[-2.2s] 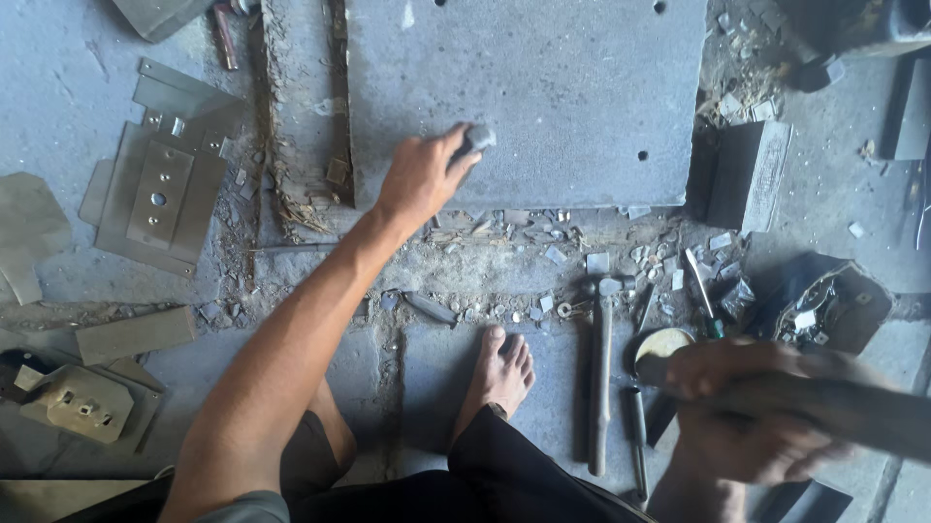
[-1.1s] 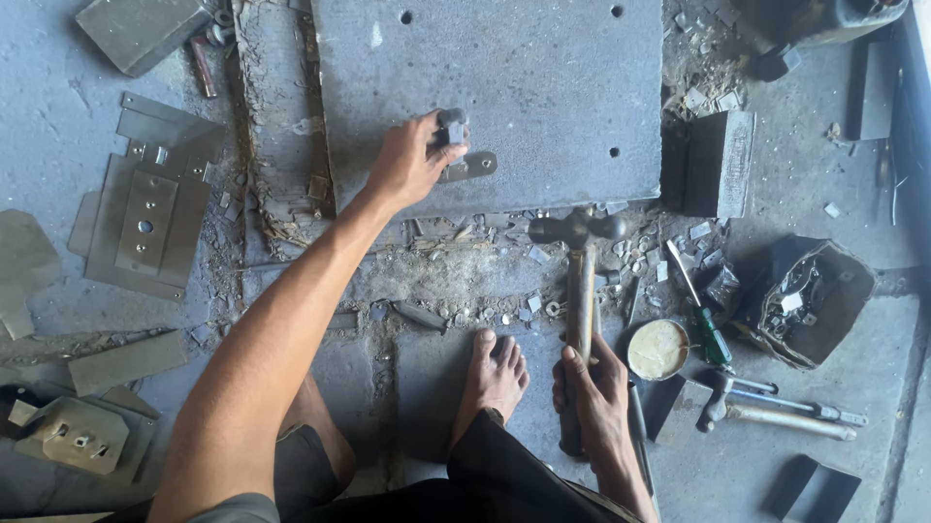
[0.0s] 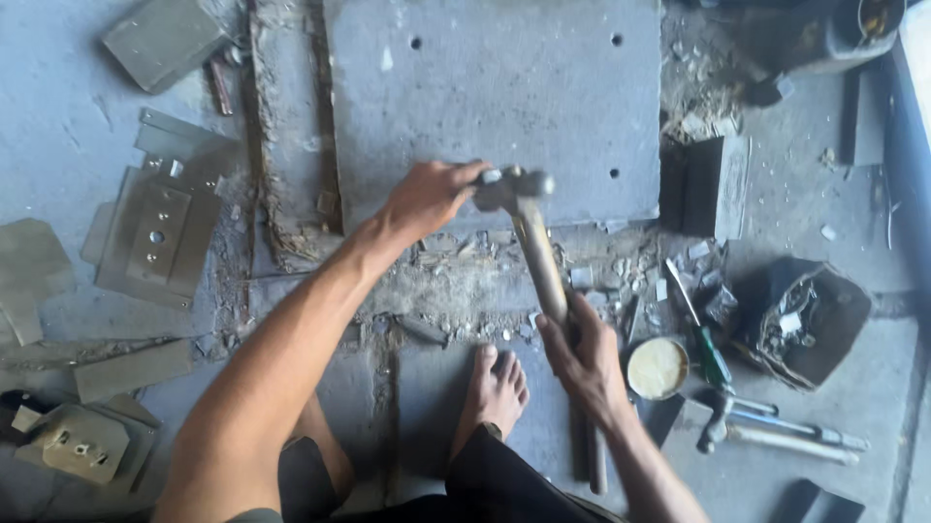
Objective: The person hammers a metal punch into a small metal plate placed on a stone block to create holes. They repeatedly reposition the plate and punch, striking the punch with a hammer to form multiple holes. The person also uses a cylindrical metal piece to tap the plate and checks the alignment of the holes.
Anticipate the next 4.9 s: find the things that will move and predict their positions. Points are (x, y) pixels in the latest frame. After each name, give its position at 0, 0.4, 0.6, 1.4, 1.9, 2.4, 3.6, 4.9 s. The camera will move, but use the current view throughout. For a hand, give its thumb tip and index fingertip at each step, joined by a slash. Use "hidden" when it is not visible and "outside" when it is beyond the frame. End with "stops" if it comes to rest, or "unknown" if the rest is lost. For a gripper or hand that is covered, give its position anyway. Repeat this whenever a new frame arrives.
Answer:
large ball-peen hammer: (538, 259) (597, 271) (598, 274) (807, 416) (579, 255) (602, 263) (567, 231) (574, 212)
square steel punch: (482, 177) (435, 120) (446, 125) (470, 145) (467, 146) (444, 126) (458, 142) (475, 152)
left hand: (486, 170)/(491, 166) (449, 130)/(452, 116) (456, 142)/(453, 122) (475, 157)/(472, 139) (473, 152)/(473, 148) (455, 141)/(453, 121) (461, 154)/(465, 136) (473, 159)/(470, 148)
right hand: (541, 319)/(550, 303) (577, 324)/(579, 316) (578, 327)/(580, 323) (716, 373)/(712, 356) (561, 315)/(563, 305) (580, 326)/(583, 319) (557, 302)/(563, 294) (590, 287)/(593, 280)

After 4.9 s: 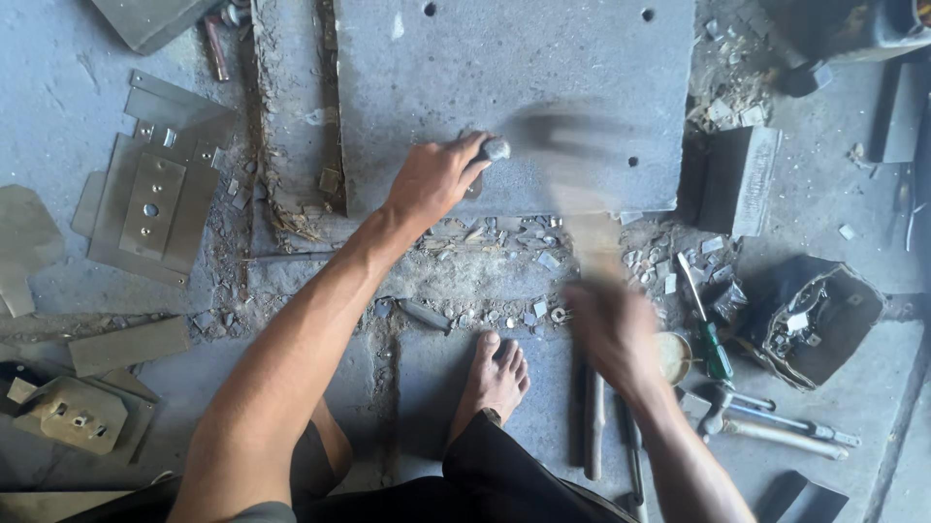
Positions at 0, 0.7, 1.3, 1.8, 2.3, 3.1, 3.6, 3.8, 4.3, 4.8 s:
large ball-peen hammer: (589, 218) (619, 267) (686, 240) (541, 221) (610, 238) (785, 341) (593, 215) (622, 219) (787, 337) (518, 184)
square steel punch: (489, 151) (445, 111) (459, 119) (467, 156) (437, 110) (468, 128) (458, 115) (440, 100) (443, 103) (435, 113)
left hand: (487, 159)/(485, 147) (455, 128)/(453, 111) (468, 134)/(467, 113) (487, 154)/(480, 155) (449, 124)/(447, 110) (472, 140)/(470, 122) (466, 127)/(469, 120) (452, 115)/(451, 96) (457, 125)/(453, 107) (454, 123)/(451, 100)
right hand: (602, 296)/(605, 288) (593, 331)/(591, 324) (633, 333)/(632, 331) (558, 283)/(568, 284) (596, 309)/(595, 307) (743, 332)/(734, 313) (581, 292)/(579, 284) (602, 294)/(601, 296) (710, 322)/(692, 315) (546, 272)/(554, 270)

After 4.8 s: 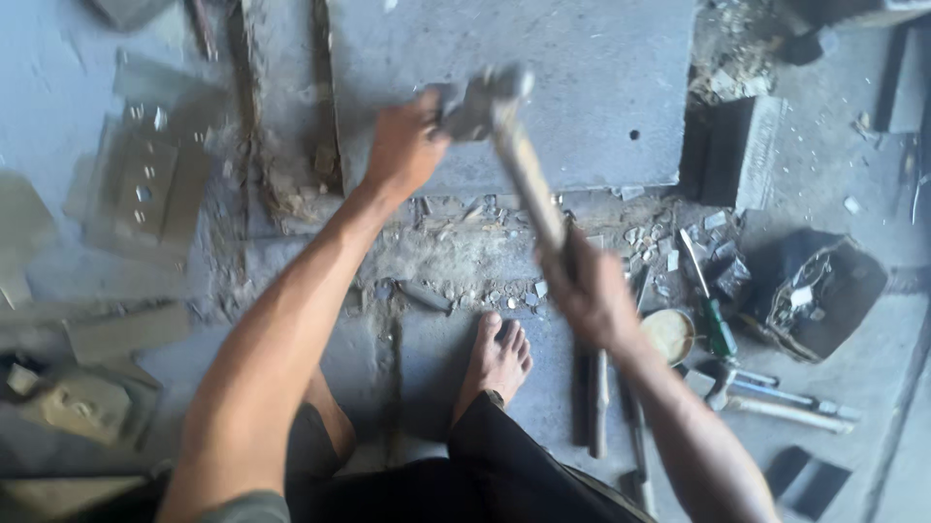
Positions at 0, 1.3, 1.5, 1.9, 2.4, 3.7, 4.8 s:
large ball-peen hammer: (525, 177) (557, 294) (554, 297) (554, 297) (554, 297) (545, 314) (664, 198)
square steel punch: (441, 105) (463, 234) stops
small rounded metal plate with holes: hidden (375, 4) outside (544, 73) (522, 48) (548, 157) (548, 157)
round tapered steel punch: (426, 296) (426, 296) (426, 296) (426, 296) (426, 296) (446, 298) (531, 127)
hollow metal cylinder: (809, 46) (809, 46) (809, 46) (809, 39) (720, 35) (533, 162) (533, 162)
left hand: (460, 115)/(456, 91) (342, 26)/(363, 30) (374, 51)/(376, 49) (494, 123)/(484, 94) (486, 103)/(471, 74) (452, 304)/(459, 293) (524, 139)/(526, 121)
right hand: (553, 266)/(561, 264) (550, 336)/(557, 322) (614, 280)/(615, 274) (771, 87)/(783, 44) (696, 84)/(675, 78) (529, 356)/(527, 324) (639, 291)/(646, 266)

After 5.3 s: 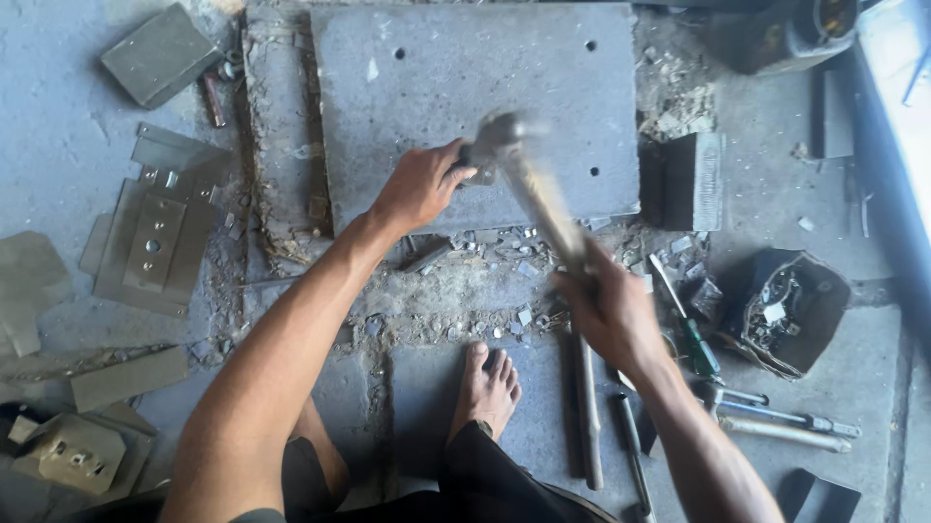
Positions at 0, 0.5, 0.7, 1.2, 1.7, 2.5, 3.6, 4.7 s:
large ball-peen hammer: (541, 203) (523, 217) (527, 235) (463, 238) (533, 314) (546, 331) stops
small rounded metal plate with holes: (480, 176) (445, 148) (430, 136) (400, 159) (404, 145) (462, 141) (451, 144) (458, 148)
round tapered steel punch: (465, 155) (457, 164) (400, 132) (367, 141) (393, 151) (436, 120) (442, 86) (447, 56)
left hand: (473, 170)/(473, 157) (465, 169)/(471, 158) (418, 147)/(421, 128) (377, 156)/(388, 144) (402, 170)/(388, 141) (452, 110)/(455, 119) (456, 89)/(475, 103) (467, 73)/(495, 82)
right hand: (575, 282)/(586, 258) (542, 286)/(557, 253) (530, 303)/(553, 262) (472, 296)/(491, 262) (542, 324)/(547, 307) (502, 109)/(499, 80) (496, 104)/(494, 88) (521, 85)/(508, 73)

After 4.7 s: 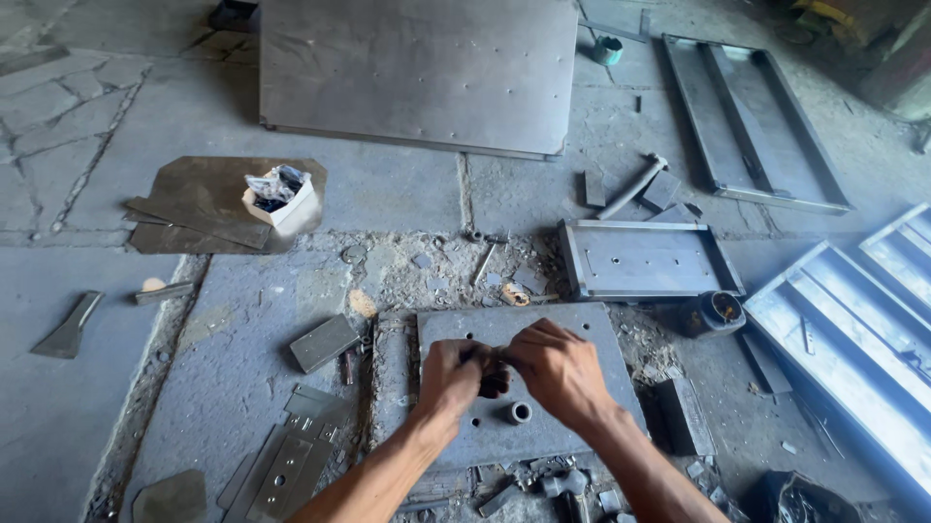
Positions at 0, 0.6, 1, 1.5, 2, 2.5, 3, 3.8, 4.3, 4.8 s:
large ball-peen hammer: (573, 494) (573, 494) (573, 494) (573, 494) (546, 511) (530, 470) (503, 364) (402, 333) (403, 345) (407, 352)
small rounded metal plate with holes: (493, 372) (450, 329) (416, 373) (424, 419) (440, 399) (446, 399) (447, 401) (453, 401) stops
round tapered steel punch: (476, 353) outside stops
hollow metal cylinder: (518, 413) (518, 413) (508, 372) (601, 392) stops
left hand: (489, 355)/(503, 360) (442, 322)/(437, 320) (419, 382)/(416, 374) (432, 430)/(416, 388) (449, 419)/(431, 368) (452, 426)/(436, 377) (454, 421)/(438, 374) (463, 433)/(447, 383) stops
right hand: (517, 356)/(510, 351) (534, 356)/(532, 350) (511, 396)/(507, 358) (580, 453)/(588, 431) outside/(588, 515) (592, 480)/(597, 472) (544, 428)/(545, 418) (505, 450)/(510, 412) (500, 455)/(499, 418) (500, 470)/(501, 431)

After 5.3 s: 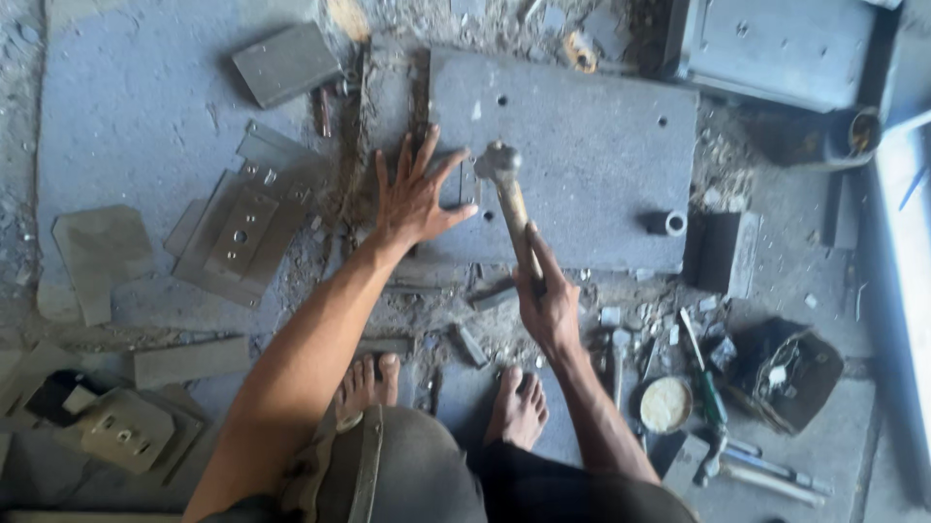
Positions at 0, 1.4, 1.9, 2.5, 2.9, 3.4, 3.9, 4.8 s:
large ball-peen hammer: (514, 215) (503, 213) (526, 243) (494, 223) (472, 213) (487, 215) (573, 280) (580, 305)
small rounded metal plate with holes: (470, 182) (471, 180) (462, 189) (445, 180) (444, 185) (448, 178) (443, 185) (414, 224)
left hand: (472, 216)/(462, 150) (473, 216)/(462, 152) (467, 211)/(454, 156) (448, 218)/(432, 153) (453, 218)/(433, 155) (453, 221)/(434, 156) (448, 207)/(431, 156) (422, 240)/(401, 210)
right hand: (518, 268)/(533, 226) (513, 268)/(525, 225) (524, 294)/(543, 254) (503, 283)/(517, 238) (487, 267)/(496, 223) (500, 274)/(511, 232) (556, 297)/(565, 272) (486, 287)/(487, 271)

